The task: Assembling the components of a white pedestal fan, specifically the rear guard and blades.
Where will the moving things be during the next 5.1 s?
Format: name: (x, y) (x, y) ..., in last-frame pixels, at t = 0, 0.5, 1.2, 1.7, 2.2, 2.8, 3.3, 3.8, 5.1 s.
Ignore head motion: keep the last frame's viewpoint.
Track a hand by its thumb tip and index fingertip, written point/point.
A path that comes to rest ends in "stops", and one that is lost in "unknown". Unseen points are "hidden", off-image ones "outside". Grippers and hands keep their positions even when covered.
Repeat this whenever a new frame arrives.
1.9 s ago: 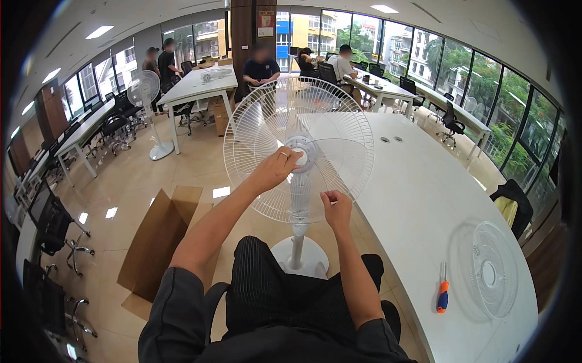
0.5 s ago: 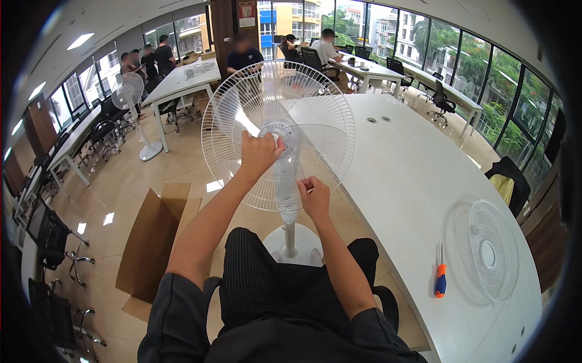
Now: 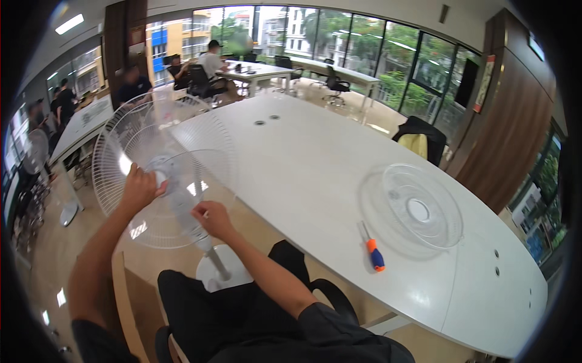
left hand: (164, 180)/(148, 180) (165, 186)/(150, 179) (165, 176)/(151, 183) (167, 189)/(156, 180) (185, 207)/(181, 196) (171, 188)/(161, 175) (168, 189)/(164, 177) (165, 195)/(172, 188) (174, 188)/(163, 178)
right hand: (195, 212)/(199, 212) (192, 217)/(195, 217) (183, 222)/(186, 222) (193, 220)/(195, 218) (201, 210)/(204, 208) (201, 211)/(203, 210) (213, 199)/(217, 202) unknown

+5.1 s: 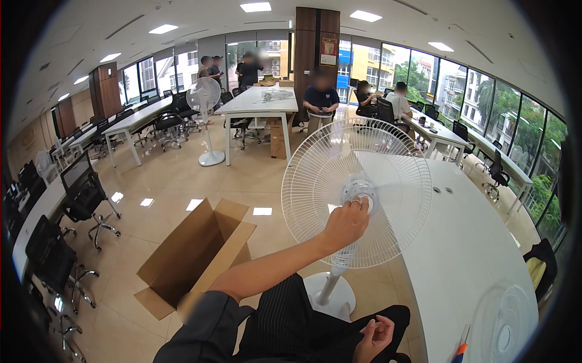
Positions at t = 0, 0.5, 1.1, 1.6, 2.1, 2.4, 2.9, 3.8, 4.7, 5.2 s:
white blade cap: (366, 204) (367, 201) (370, 203) (368, 200) (398, 316) (471, 319) (509, 299) hidden hidden hidden
clear plastic fan blade: (360, 195) (360, 195) (360, 195) (360, 195) (360, 195) (360, 195) (360, 195) (360, 200) (504, 340) (508, 332)
left hand: (366, 216)/(363, 202) (364, 219)/(373, 211) (370, 221)/(378, 211) (373, 216)/(375, 205) (389, 310)/(396, 307) (385, 317)/(391, 309) (313, 265)/(312, 257) (288, 281)/(286, 274) (292, 287)/(289, 281) (339, 221)/(342, 206)
right hand: (373, 320)/(378, 316) (372, 321)/(376, 317) (374, 321)/(377, 318) (373, 321)/(377, 318) (383, 322)/(408, 302) (459, 329)/(475, 315) (504, 305)/(516, 294) (354, 215)/(376, 188) unknown

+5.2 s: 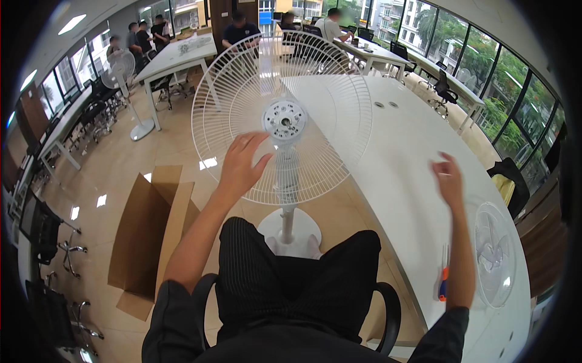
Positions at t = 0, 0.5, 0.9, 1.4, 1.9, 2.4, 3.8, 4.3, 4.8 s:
left hand: (265, 155)/(262, 137) (283, 137)/(290, 115) (290, 134)/(289, 113) (296, 124)/(276, 119) (296, 123)/(274, 128) (294, 124)/(275, 131) (290, 146)/(270, 128) (291, 161)/(273, 155) (293, 138)/(280, 116)
right hand: (433, 167)/(441, 156) (355, 155)/(354, 165) (354, 160)/(354, 170) (354, 161)/(354, 172) stops

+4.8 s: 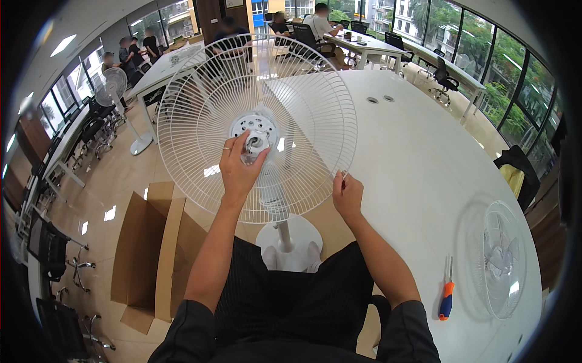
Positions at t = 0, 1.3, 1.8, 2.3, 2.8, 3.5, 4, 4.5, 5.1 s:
white rear wire guard: (256, 132) (235, 136) (261, 130) (257, 132) (280, 151) (512, 239) (511, 251) (504, 245) (504, 245)
white guard lock nut: (256, 142) (438, 216) (507, 252) hidden hidden hidden hidden hidden hidden
left hand: (266, 153)/(248, 131) (298, 241)/(278, 210) (198, 180)/(208, 177) (182, 190)/(204, 186) (164, 208)/(188, 200) (268, 268)/(291, 246) (228, 231)/(241, 229) (243, 255)/(245, 254) (250, 258)/(246, 252)
right hand: (338, 173)/(341, 186) (437, 217)/(445, 206) (503, 248)/(516, 247) (336, 205)/(355, 191) (376, 222)/(366, 214) (509, 287)/(504, 279) (512, 270)/(505, 268) (512, 261)/(505, 255) (268, 195)/(288, 169)

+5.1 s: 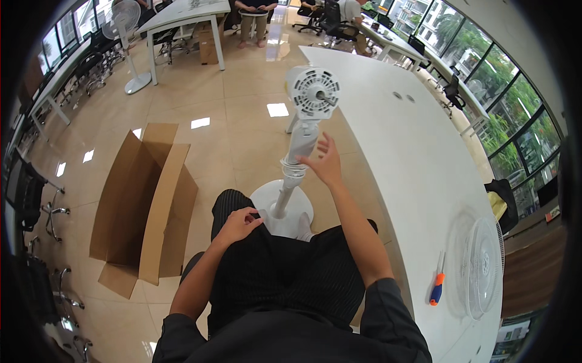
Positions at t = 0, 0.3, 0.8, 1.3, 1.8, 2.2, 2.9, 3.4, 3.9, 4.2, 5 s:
white pedestal fan stand with motor: (301, 148) (301, 147) (302, 147) (309, 148) (316, 155) (320, 155) (313, 152) stops
left hand: (262, 221)/(256, 213) (262, 221)/(256, 213) (260, 216)/(256, 211) (273, 185)/(272, 184) (293, 173)/(297, 178) (290, 176)/(293, 177) (288, 178)/(288, 179) (288, 176)/(289, 181) (287, 180)/(286, 179) (286, 182)/(285, 179) (283, 175)/(286, 180)
right hand: (299, 157)/(322, 137) (292, 149)/(306, 132) (290, 148)/(309, 139) (277, 168)/(311, 164) (297, 179)/(307, 160) (299, 183)/(303, 162) (292, 181)/(308, 162) (293, 165)/(306, 149) stops

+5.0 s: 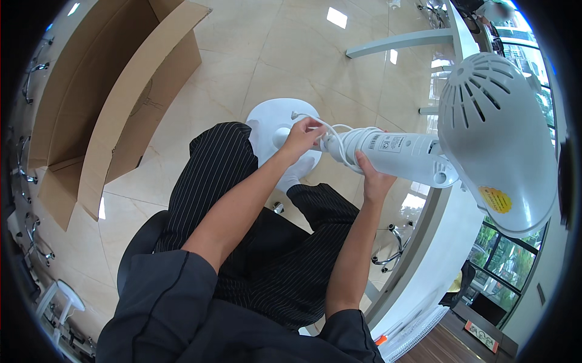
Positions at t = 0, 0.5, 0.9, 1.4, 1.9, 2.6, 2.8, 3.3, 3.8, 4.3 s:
left hand: (325, 128)/(323, 135) (317, 119)/(322, 127) (325, 140)/(326, 134) (324, 128)/(324, 132) (325, 144)/(322, 146) (324, 128)/(323, 138) stops

